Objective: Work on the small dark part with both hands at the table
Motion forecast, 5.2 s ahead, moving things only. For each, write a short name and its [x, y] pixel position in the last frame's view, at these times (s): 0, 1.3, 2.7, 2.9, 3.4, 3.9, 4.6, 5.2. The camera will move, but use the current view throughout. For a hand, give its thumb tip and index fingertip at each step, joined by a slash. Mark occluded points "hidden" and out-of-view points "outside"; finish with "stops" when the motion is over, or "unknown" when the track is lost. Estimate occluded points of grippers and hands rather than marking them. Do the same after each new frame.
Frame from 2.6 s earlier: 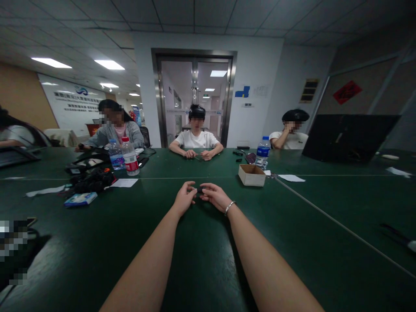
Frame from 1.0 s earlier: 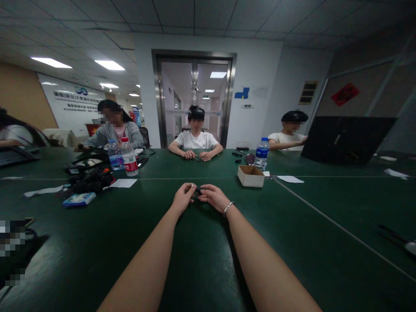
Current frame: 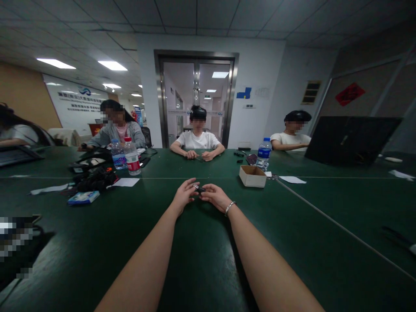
right hand: [201, 195]/[203, 188] [199, 194]/[203, 188] [196, 197]/[201, 189] [196, 197]/[201, 190] [195, 200]/[200, 192] [204, 184]/[204, 189] stops

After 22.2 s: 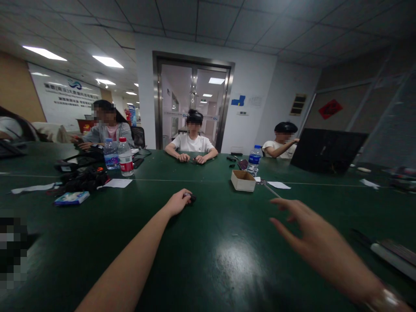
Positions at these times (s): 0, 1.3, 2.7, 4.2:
right hand: [275, 220]/[274, 204] [193, 196]/[194, 190] [196, 194]/[195, 196] [195, 195]/[195, 196]

